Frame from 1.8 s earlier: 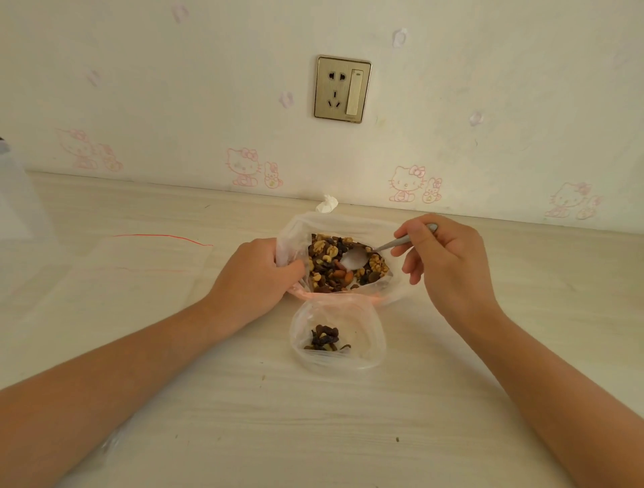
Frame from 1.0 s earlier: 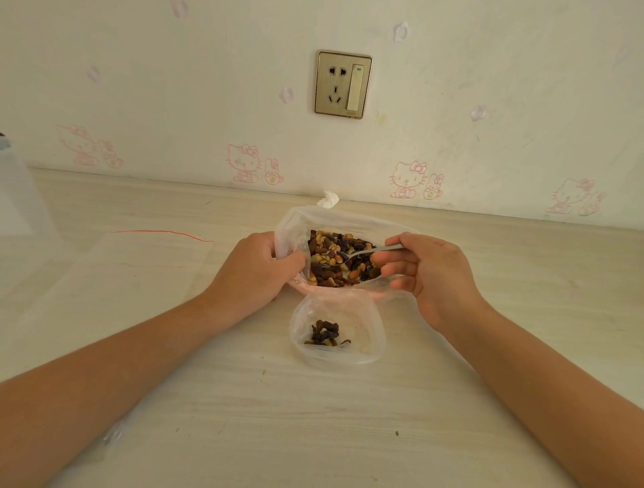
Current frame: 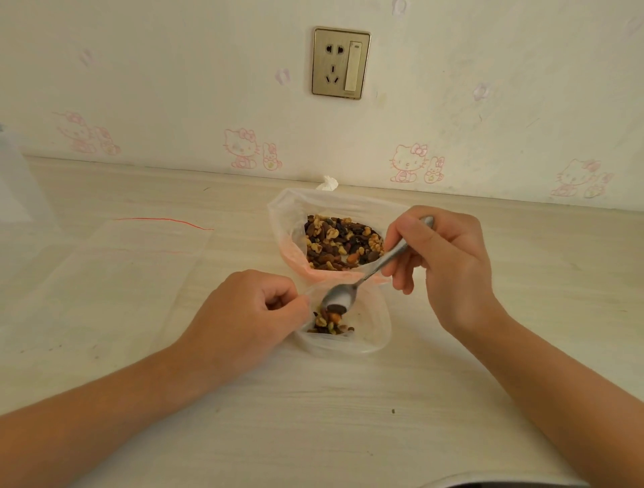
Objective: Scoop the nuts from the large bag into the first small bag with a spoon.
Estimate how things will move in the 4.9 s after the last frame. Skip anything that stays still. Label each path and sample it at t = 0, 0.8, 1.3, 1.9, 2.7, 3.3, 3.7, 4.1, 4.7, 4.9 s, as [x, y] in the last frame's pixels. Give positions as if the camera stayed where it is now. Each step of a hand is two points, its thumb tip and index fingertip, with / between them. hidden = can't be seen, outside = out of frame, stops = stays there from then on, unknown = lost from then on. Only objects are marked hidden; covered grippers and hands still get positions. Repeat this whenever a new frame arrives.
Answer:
metal spoon: [380, 264] [392, 220] [379, 220] [371, 238] [383, 237] [377, 263] [388, 246] [390, 217] [387, 220] [381, 227]
left hand: [310, 300]/[296, 327] [293, 220]/[276, 237] [299, 239]/[278, 262] [302, 237]/[284, 257] [319, 307]/[282, 330] [306, 295]/[278, 332] [301, 291]/[268, 321] [309, 220]/[282, 223] [308, 228]/[300, 230] [308, 226]/[302, 231]
right hand: [403, 217]/[386, 247] [425, 198]/[402, 209] [402, 206]/[381, 213] [393, 225]/[377, 231] [413, 216]/[397, 226] [401, 222]/[383, 247] [421, 205]/[402, 228] [425, 195]/[403, 207] [415, 205]/[395, 212] [404, 212]/[385, 222]

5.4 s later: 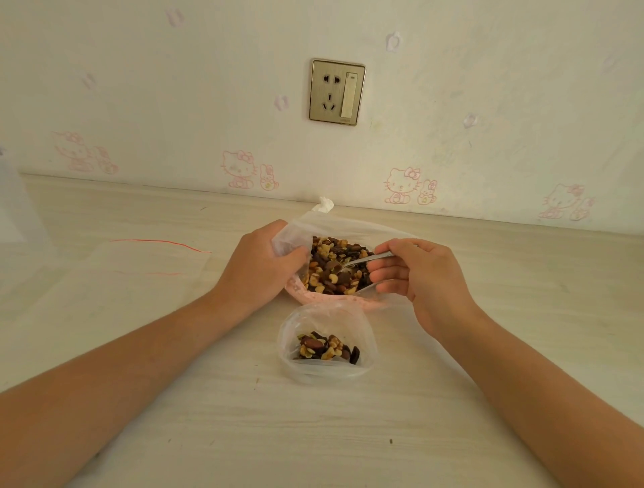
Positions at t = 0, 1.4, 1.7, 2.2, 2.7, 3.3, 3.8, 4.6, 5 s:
metal spoon: [368, 259] [377, 277] [374, 285] [395, 248] [404, 259] [375, 269] [367, 265] [375, 267] [364, 291]
small clear bag with rolled rim: [328, 343] [329, 346] [323, 343] [323, 341] [320, 349] [320, 349] [320, 349] [323, 356] [316, 352]
left hand: [305, 248]/[301, 253] [302, 320]/[287, 345] [300, 316]/[280, 344] [307, 296]/[275, 330] [306, 280]/[295, 309] [298, 277]/[299, 301] [303, 269]/[308, 293] [313, 341]/[275, 365] [289, 336]/[265, 367]
right hand: [390, 246]/[376, 253] [402, 241]/[391, 261] [398, 245]/[380, 271] [435, 216]/[413, 234] [431, 223]/[415, 242] [394, 243]/[381, 259] [396, 243]/[382, 255] [403, 241]/[390, 256] [393, 242]/[378, 270]

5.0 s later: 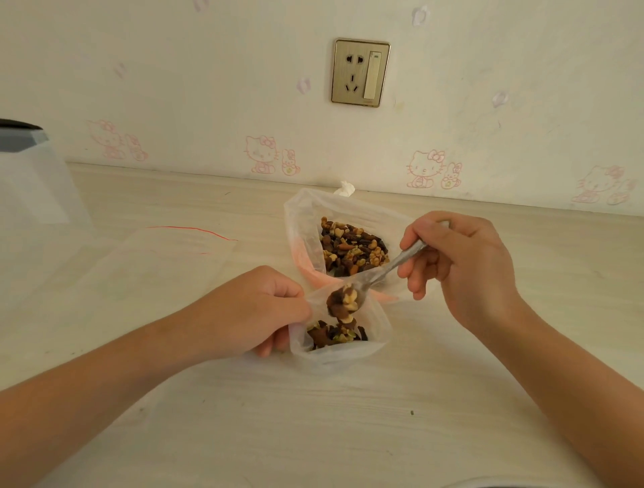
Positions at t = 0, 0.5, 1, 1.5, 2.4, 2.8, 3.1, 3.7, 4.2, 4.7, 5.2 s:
metal spoon: [387, 269] [400, 247] [394, 228] [393, 224] [378, 245] [385, 238] [388, 245] [381, 266] [406, 233] [413, 237] [385, 255]
left hand: [313, 312]/[291, 339] [306, 305]/[288, 328] [308, 214]/[287, 234] [309, 239]/[299, 258] [308, 230]/[309, 247] [320, 228]/[305, 256] [306, 256]/[270, 284] [296, 310]/[275, 328] [301, 275]/[283, 311] [317, 265]/[309, 285] [313, 258]/[307, 278]
right hand: [417, 221]/[401, 247] [444, 208]/[421, 229] [425, 208]/[403, 218] [418, 213]/[399, 213] [405, 230]/[390, 237] [418, 226]/[402, 233] [420, 226]/[404, 235] [416, 229]/[396, 249] [442, 202]/[422, 220] [443, 207]/[425, 226] [403, 234]/[388, 248]

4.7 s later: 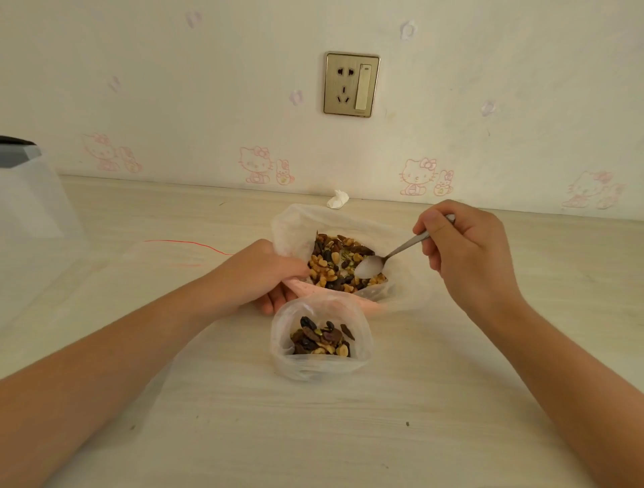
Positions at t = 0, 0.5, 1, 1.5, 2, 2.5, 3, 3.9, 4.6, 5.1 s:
metal spoon: [404, 246] [377, 263] [376, 258] [378, 254] [374, 266] [381, 260] [382, 242] [381, 252] stops
large nut bag with orange zip: [343, 260] [334, 260] [336, 260] [333, 260] [333, 260] [333, 260] [333, 260] [335, 264] [333, 262] [329, 264]
left hand: [310, 275]/[302, 295] [306, 268]/[300, 288] [307, 264]/[311, 281] [303, 266]/[269, 305] [287, 319]/[265, 343] [293, 312]/[264, 338] [305, 234]/[282, 268] [303, 265]/[300, 279] [296, 243]/[283, 268] [293, 319]/[262, 345]
right hand: [433, 216]/[416, 235] [395, 243]/[380, 257] [405, 238]/[390, 248] [408, 234]/[392, 246] [411, 229]/[396, 248] [419, 223]/[399, 244] [415, 221]/[395, 232] [409, 230]/[389, 242] [407, 236]/[392, 244] [411, 233]/[396, 244]

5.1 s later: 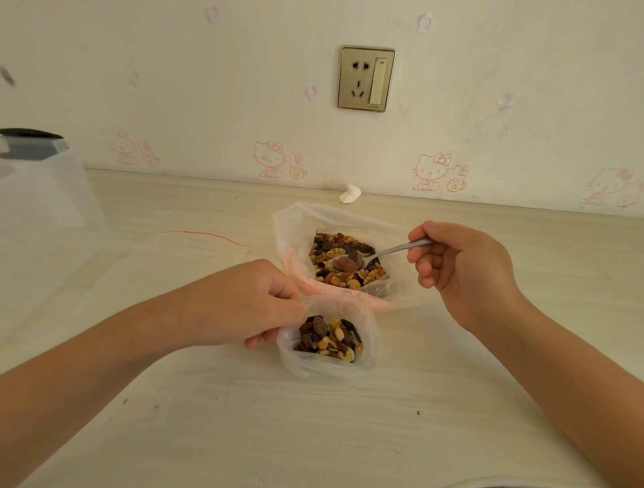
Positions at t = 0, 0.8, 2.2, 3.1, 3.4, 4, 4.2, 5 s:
metal spoon: [392, 250] [404, 241] [379, 255] [384, 261] [382, 277] [401, 242] [404, 242] [382, 254]
left hand: [308, 309]/[279, 332] [303, 278]/[270, 315] [318, 272]/[322, 288] [300, 304]/[277, 328] [300, 307]/[281, 330] [318, 254]/[288, 277] [292, 260]/[281, 278] [314, 252]/[324, 262]
right hand: [426, 228]/[410, 239] [446, 209]/[425, 226] [408, 232]/[394, 245] [418, 226]/[404, 244] [415, 236]/[397, 256] [434, 212]/[415, 228] [437, 212]/[418, 231] [407, 239]/[392, 247]

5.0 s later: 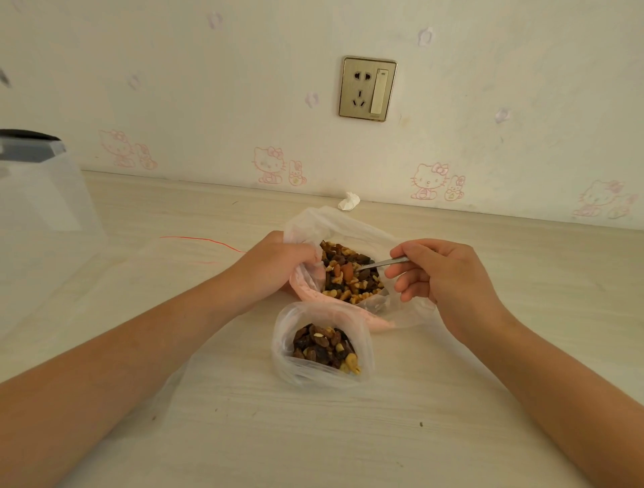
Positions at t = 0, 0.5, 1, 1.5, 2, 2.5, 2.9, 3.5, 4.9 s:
metal spoon: [383, 263] [388, 259] [386, 264] [379, 286] [398, 257] [405, 255] [393, 254] [384, 267] [390, 258]
left hand: [315, 260]/[325, 270] [314, 258]/[306, 268] [316, 292]/[276, 335] [293, 317]/[274, 348] [297, 296]/[276, 341] [318, 279]/[290, 298] [308, 283]/[288, 298] [312, 285]/[301, 298] [315, 329]/[276, 331]
right hand: [408, 248]/[393, 255] [415, 244]/[400, 252] [415, 243]/[400, 255] [417, 250]/[394, 270] [437, 224]/[417, 244] [432, 226]/[416, 244] [419, 222]/[401, 241] [403, 232]/[389, 259] [419, 229]/[402, 246]

